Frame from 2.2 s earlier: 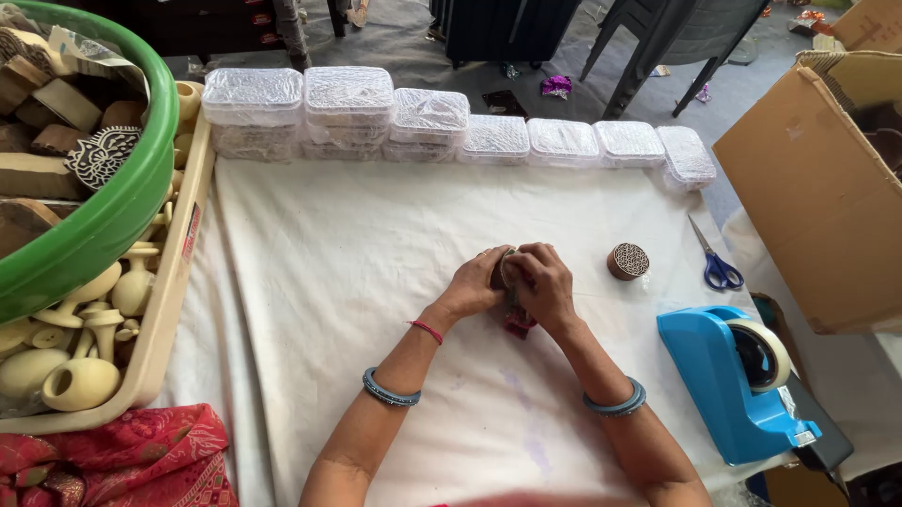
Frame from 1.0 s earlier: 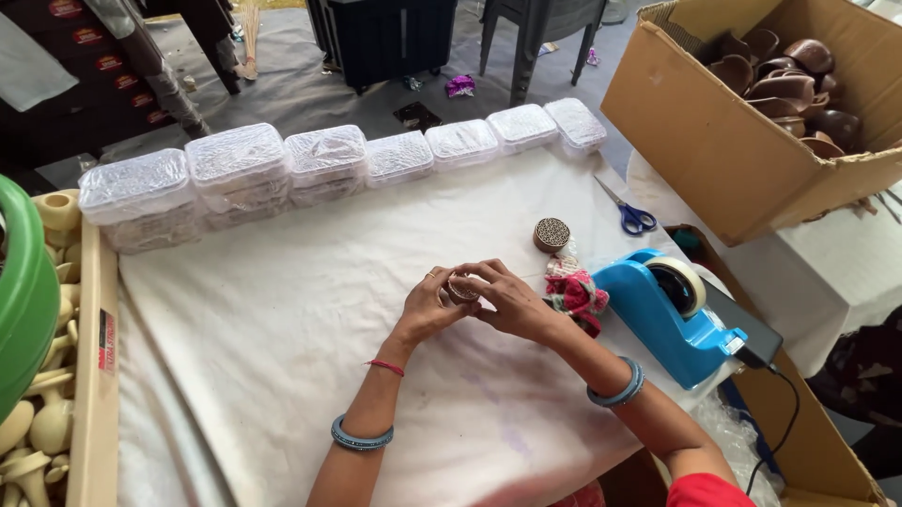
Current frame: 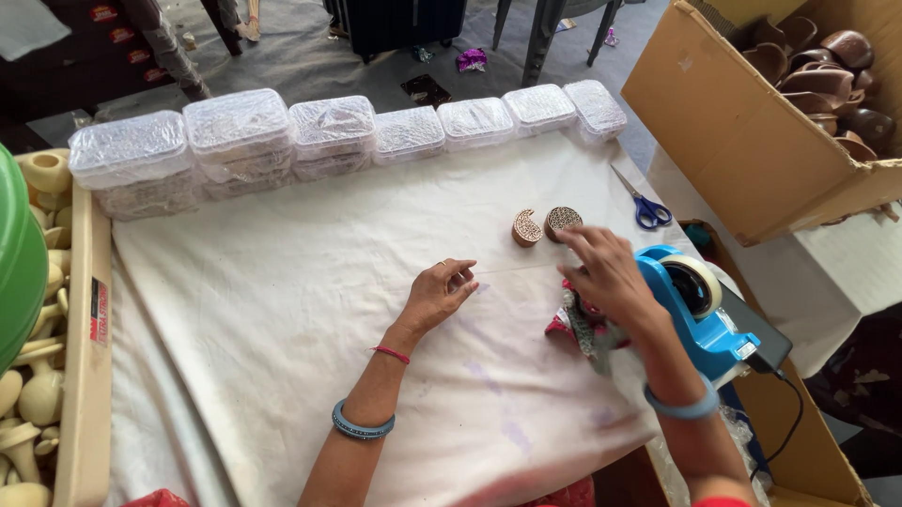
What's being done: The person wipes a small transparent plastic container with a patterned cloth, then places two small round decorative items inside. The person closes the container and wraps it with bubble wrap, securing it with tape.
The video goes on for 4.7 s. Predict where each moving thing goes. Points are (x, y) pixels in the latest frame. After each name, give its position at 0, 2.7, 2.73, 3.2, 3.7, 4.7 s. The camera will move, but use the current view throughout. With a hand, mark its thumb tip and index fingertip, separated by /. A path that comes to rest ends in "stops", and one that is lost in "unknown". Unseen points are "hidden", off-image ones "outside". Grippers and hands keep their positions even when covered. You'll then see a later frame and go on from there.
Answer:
red and green patterned cloth: (584, 321) (580, 314) (579, 314) (582, 313) (586, 331) (585, 352)
right hand: (561, 269)/(557, 231) (541, 289)/(533, 261) (541, 289)/(533, 261) (542, 288)/(535, 260) (532, 304)/(529, 264) (579, 266)/(573, 245)

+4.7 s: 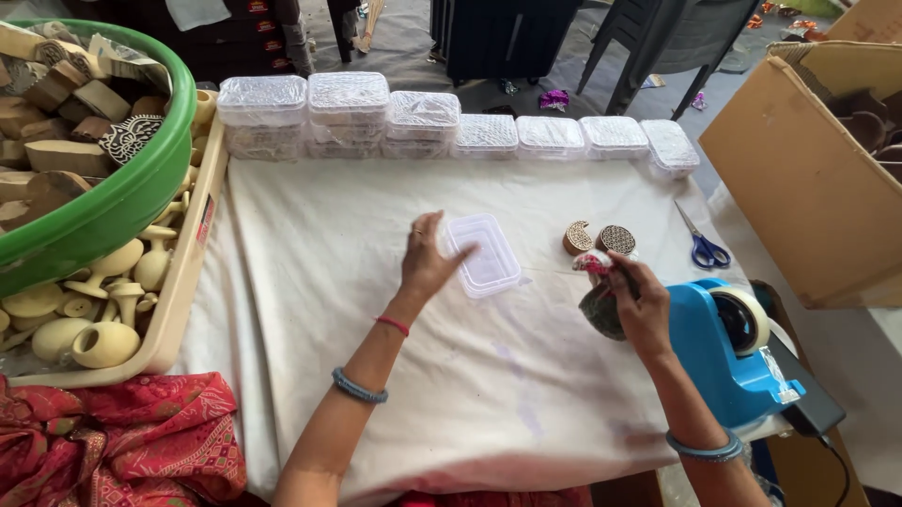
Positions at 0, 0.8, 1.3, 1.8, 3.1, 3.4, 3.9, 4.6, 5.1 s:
red and green patterned cloth: (600, 296) (487, 275) (474, 241) (487, 280) (500, 260) (489, 259) (524, 220) (482, 230) (516, 225)
small clear plastic container with hinged lid: (482, 255) (488, 245) (483, 257) (492, 247) (489, 254) (492, 255) (497, 240) (472, 239) (488, 239)
left hand: (467, 239)/(434, 214) (468, 280)/(456, 210) (493, 302)/(465, 209) (491, 304)/(466, 209) (497, 305)/(469, 212) (493, 305)/(472, 212) (492, 267)/(464, 231) (480, 254)/(464, 212) (484, 253)/(478, 224)
right hand: (614, 272)/(612, 251) (484, 279)/(479, 255) (472, 227)/(464, 208) (490, 291)/(473, 269) (502, 254)/(502, 240) (483, 254)/(478, 231) (523, 206)/(531, 194) (486, 232)/(487, 216) (518, 217)/(521, 199)

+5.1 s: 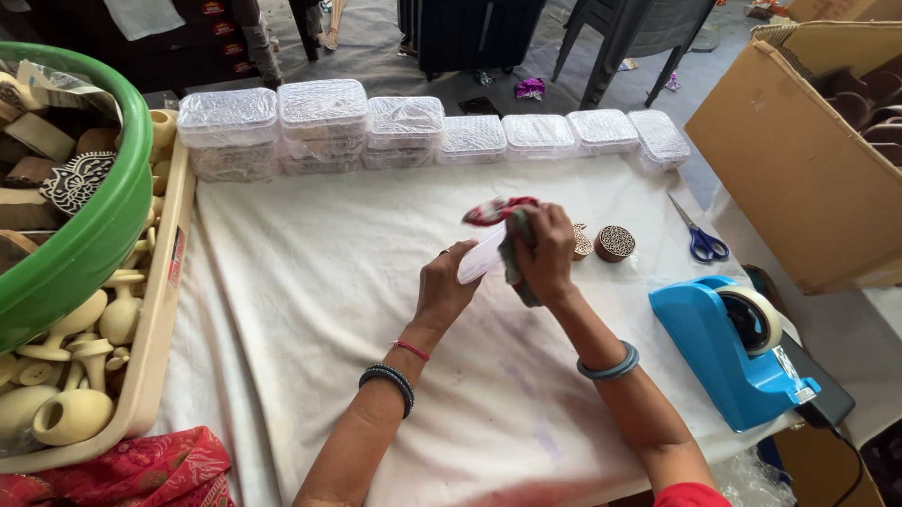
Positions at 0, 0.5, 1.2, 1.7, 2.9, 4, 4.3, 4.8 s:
red and green patterned cloth: (514, 239) (528, 245) (535, 255) (536, 247) (526, 264) (546, 250) (544, 248) (493, 273)
small clear plastic container with hinged lid: (485, 255) (485, 254) (495, 250) (504, 268) (490, 254) (511, 268) (507, 265) (497, 271)
left hand: (482, 270)/(473, 240) (482, 270)/(473, 238) (493, 275)/(481, 245) (523, 293)/(495, 248) (502, 274)/(487, 256) (512, 284)/(493, 256) (511, 282)/(493, 252) (500, 287)/(492, 263)
right hand: (515, 231)/(517, 212) (534, 219)/(525, 208) (540, 214)/(520, 202) (533, 238)/(536, 215) (519, 239)/(521, 230) (536, 229)/(527, 222) (543, 221)/(538, 215) (497, 282)/(491, 244)

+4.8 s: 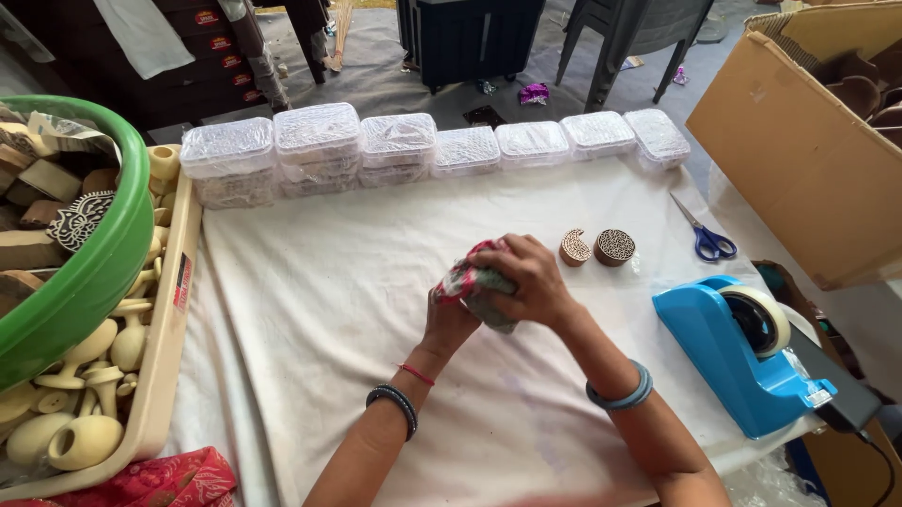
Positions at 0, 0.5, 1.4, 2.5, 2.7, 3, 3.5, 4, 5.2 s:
red and green patterned cloth: (479, 287) (507, 286) (517, 266) (472, 277) (469, 281) (539, 278) (489, 279) stops
small clear plastic container with hinged lid: (489, 283) (480, 288) (480, 269) (475, 290) (475, 292) (492, 277) (461, 278) (459, 261) (473, 268)
left hand: (494, 299)/(485, 275) (493, 296)/(485, 272) (501, 288)/(459, 235) (487, 298)/(474, 271) (488, 302)/(473, 275) (491, 297)/(473, 268) (437, 254)/(444, 255) (423, 253)/(426, 241) (463, 268)/(459, 252)
right hand: (485, 296)/(475, 258) (499, 292)/(488, 249) (511, 241)/(518, 230) (486, 292)/(482, 254) (479, 289)/(479, 261) (524, 237)/(533, 228) (492, 256)/(497, 246) (500, 249)/(512, 249) (496, 256)/(501, 234)

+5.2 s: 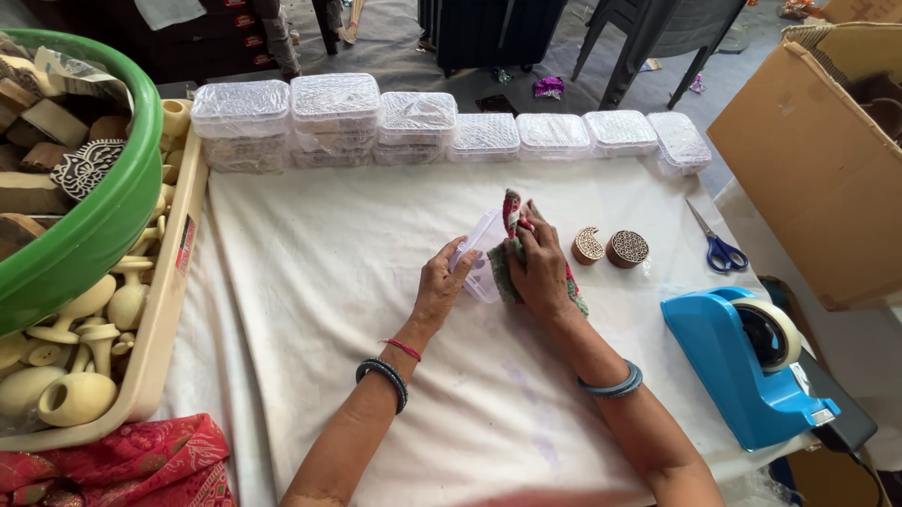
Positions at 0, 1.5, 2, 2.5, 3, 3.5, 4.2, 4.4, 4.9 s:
red and green patterned cloth: (516, 261) (541, 280) (533, 282) (533, 282) (533, 282) (501, 277) (536, 287) (486, 286) (503, 260)
small clear plastic container with hinged lid: (485, 255) (474, 236) (470, 246) (469, 245) (496, 258) (425, 223) (494, 272) (498, 271) (500, 284)
left hand: (476, 254)/(470, 239) (456, 247)/(447, 233) (454, 240)/(450, 230) (475, 260)/(426, 211) (436, 234)/(452, 240) (390, 220)/(394, 218) (466, 238)/(474, 249) (467, 237)/(490, 235) (464, 239)/(492, 235)
right hand: (509, 245)/(517, 224) (464, 281)/(490, 227) (469, 287)/(483, 239) (492, 255)/(495, 241) (537, 230)/(537, 229) (499, 276)/(510, 232) (547, 255)/(559, 231) (494, 276)/(497, 247) (523, 247)/(529, 228)

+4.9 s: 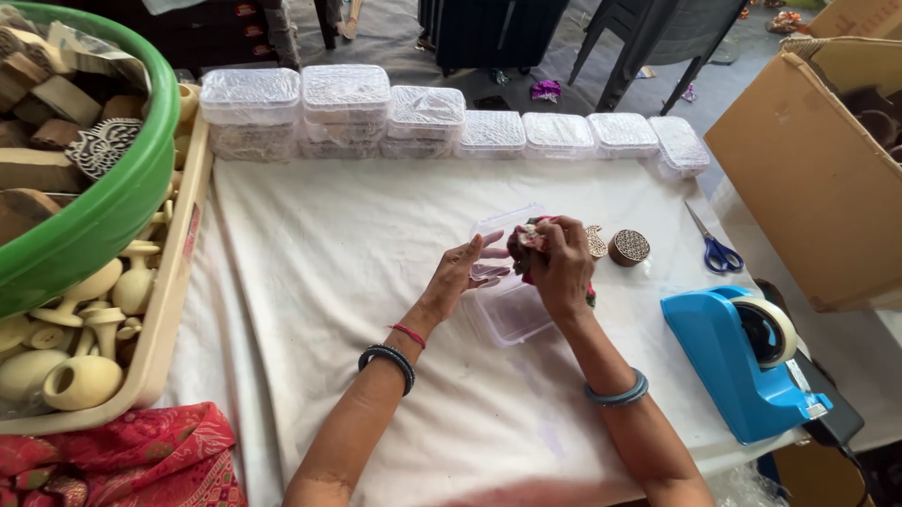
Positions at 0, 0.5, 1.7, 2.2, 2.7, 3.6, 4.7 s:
red and green patterned cloth: (530, 252) (517, 250) (506, 269) (518, 280) (537, 262) (535, 280) (504, 265)
small clear plastic container with hinged lid: (510, 282) (505, 281) (508, 271) (510, 258) (531, 268) (503, 238) (493, 237)
left hand: (478, 235)/(503, 233) (461, 233)/(501, 235) (467, 236)/(499, 238) (500, 257)/(508, 238) (505, 261)/(505, 265) (472, 238)/(491, 250) (469, 238)/(485, 238)
right hand: (533, 246)/(541, 227) (518, 249)/(519, 225) (496, 264)/(503, 240) (510, 276)/(501, 255) (558, 243)/(570, 225) (490, 293)/(475, 267) (509, 256)/(509, 239)

